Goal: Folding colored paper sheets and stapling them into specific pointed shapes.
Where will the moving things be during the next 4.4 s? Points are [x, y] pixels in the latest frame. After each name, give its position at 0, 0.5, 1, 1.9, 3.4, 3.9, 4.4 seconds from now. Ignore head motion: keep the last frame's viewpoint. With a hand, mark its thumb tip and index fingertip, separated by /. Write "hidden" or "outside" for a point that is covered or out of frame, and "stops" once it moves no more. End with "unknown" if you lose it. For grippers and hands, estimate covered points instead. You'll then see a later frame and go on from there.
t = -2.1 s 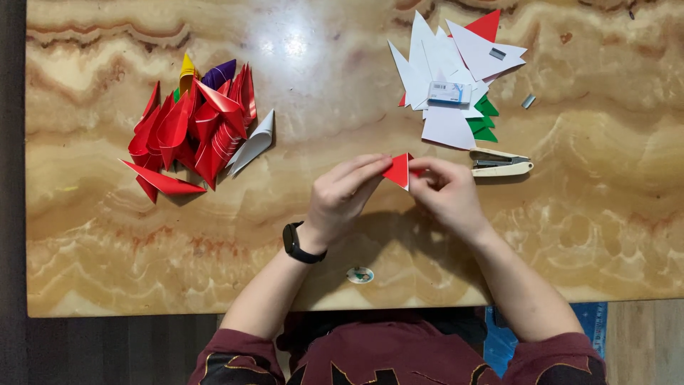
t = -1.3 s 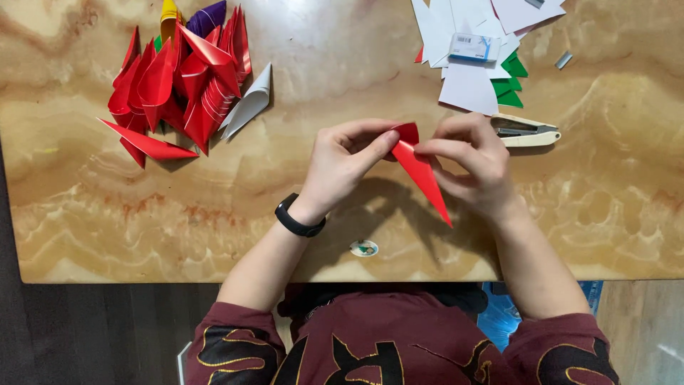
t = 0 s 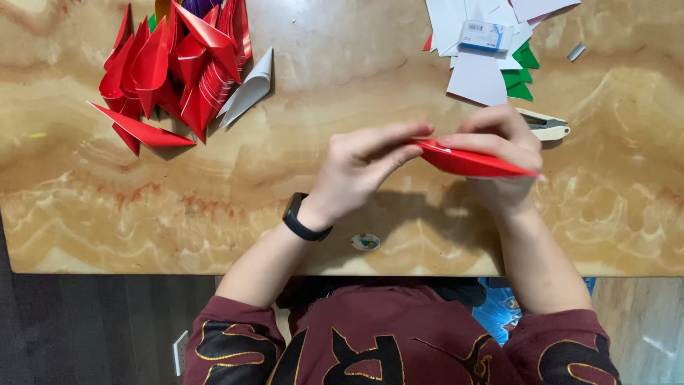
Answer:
red paper cone: [470, 161] [423, 155] [419, 138] [415, 140] [426, 129] [432, 133] [438, 135]
cream stapler: [545, 126] [545, 126] [545, 126] [545, 126] [455, 153] stops
left hand: [416, 151]/[422, 125] [399, 124]/[401, 116] [408, 134]/[407, 118] [405, 127]/[401, 116] [408, 137]/[406, 124] [413, 145]/[412, 131] [429, 167]/[425, 132]
right hand: [444, 153]/[441, 138] [431, 149]/[416, 140] [419, 140]/[421, 143] [425, 134]/[417, 137] [442, 176]/[441, 130] [439, 176]/[441, 132] [440, 167]/[450, 136]

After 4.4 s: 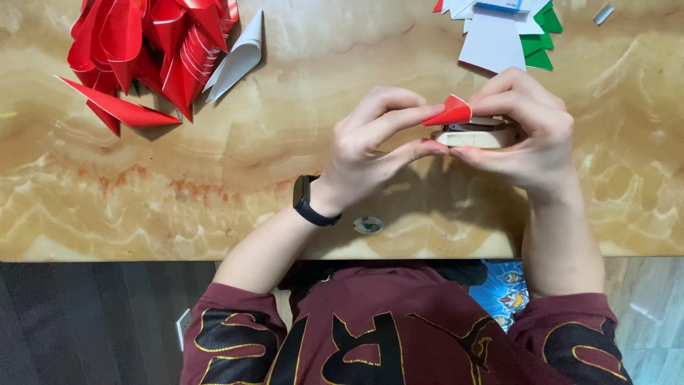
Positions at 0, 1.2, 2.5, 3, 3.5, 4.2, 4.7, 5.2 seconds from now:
red paper cone: [451, 111] [453, 102] [394, 105] [185, 96] [147, 81] [74, 54] stops
cream stapler: [476, 133] [440, 130] [447, 137] stops
left hand: [440, 147]/[438, 108] [417, 113]/[424, 71] [405, 87]/[419, 70] [198, 53]/[198, 36] [87, 73]/[71, 78] [403, 84]/[411, 76] [393, 95]/[406, 85] [467, 57]/[466, 44]
right hand: [451, 146]/[463, 112] [434, 166]/[422, 101] [508, 326]/[497, 332] [606, 261]/[594, 273] [622, 274]/[616, 287] [583, 379]/outside unknown

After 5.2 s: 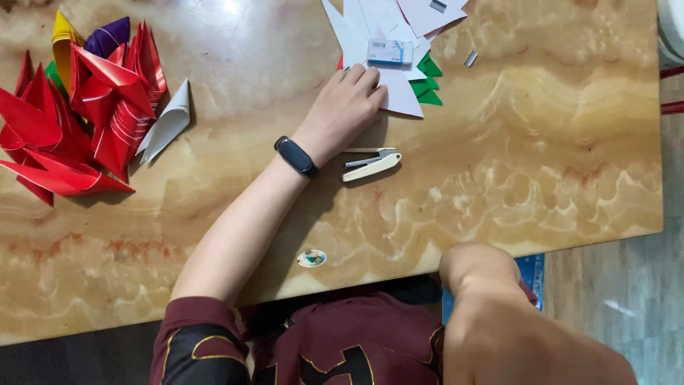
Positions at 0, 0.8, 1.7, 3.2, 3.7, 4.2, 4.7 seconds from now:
red paper triangle with white back: [398, 94] [391, 76] [287, 83] [353, 116] [355, 114] [363, 137] [373, 148]
small blue and white staple box: [390, 52] [407, 30] [371, 57] [371, 57] hidden hidden hidden
left hand: [382, 100]/[379, 91] [366, 95]/[365, 88] [268, 86]/[240, 58] [326, 146]/[317, 117] [319, 146]/[318, 127] [318, 139]/[313, 132] [349, 160]/[349, 148]

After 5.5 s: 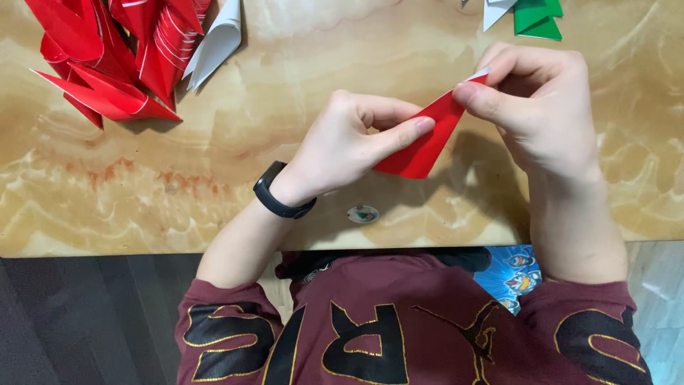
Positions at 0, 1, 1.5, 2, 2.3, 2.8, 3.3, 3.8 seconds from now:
red paper triangle with white back: [425, 137] [422, 131] [422, 135] [424, 135] [425, 134] [423, 129] [422, 131] [426, 115]
left hand: [419, 130]/[430, 124] [409, 125]/[422, 118] [410, 130]/[424, 125] [411, 132]/[424, 127] [410, 132]/[423, 126] [409, 125]/[424, 117] [412, 124]/[427, 119] [409, 117]/[419, 114]
right hand: [464, 96]/[479, 95] [483, 89]/[477, 75] [472, 93]/[486, 90] [473, 96]/[486, 88] [473, 93]/[486, 92] [462, 85]/[469, 91] [465, 82]/[474, 86] [445, 102]/[451, 100]

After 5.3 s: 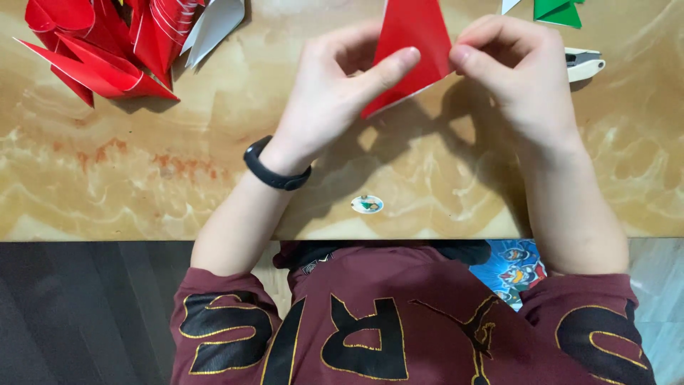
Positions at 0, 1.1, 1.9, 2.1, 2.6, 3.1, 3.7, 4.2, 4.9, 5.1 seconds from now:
red paper triangle with white back: [409, 56] [430, 75] [385, 79] [391, 87] [389, 85] [411, 57] [427, 96] [432, 86] stops
left hand: [405, 62]/[407, 33] [418, 98]/[424, 92] [381, 23]/[388, 26] [398, 44]/[404, 46] [367, 22]/[376, 17] [372, 23]/outside [414, 122]/[414, 101] [407, 96]/[403, 76] [408, 80]/[404, 77] [406, 80]/[403, 78]
right hand: [459, 60]/[458, 56] [454, 71]/[447, 63] [439, 125]/[441, 128] [451, 97]/[440, 83] [439, 115]/[441, 117] [453, 73]/[462, 71] [437, 121]/[441, 118] [458, 90]/[459, 85] [464, 84]/[469, 77] [450, 99]/[449, 79]

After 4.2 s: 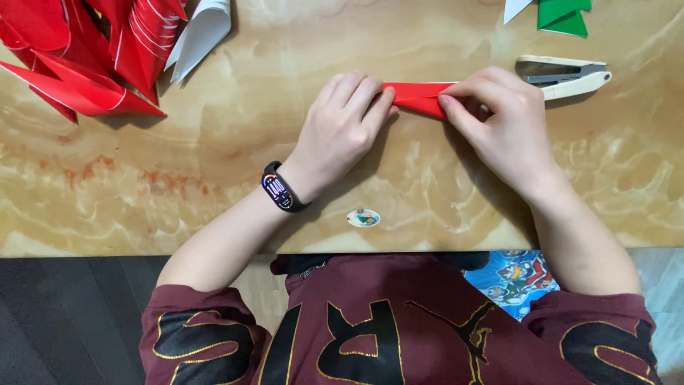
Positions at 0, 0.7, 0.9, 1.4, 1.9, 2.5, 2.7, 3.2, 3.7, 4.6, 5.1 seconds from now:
left hand: [395, 108]/[391, 88] [396, 92]/[392, 89] [394, 91]/[391, 89] [393, 94]/[389, 91] [392, 96]/[391, 93] [388, 94]/[383, 93] [399, 133]/[408, 105] [398, 152]/[387, 96] [412, 155]/[406, 99] [405, 140]/[403, 89] [416, 131]/[403, 84]
right hand: [448, 100]/[449, 95] [454, 94]/[459, 88] [440, 110]/[438, 90] [434, 138]/[430, 105] [433, 140]/[429, 104] [436, 145]/[433, 100] [434, 144]/[431, 100] [435, 144]/[430, 98] [432, 150]/[431, 105] [445, 144]/[446, 99] [434, 125]/[442, 107]

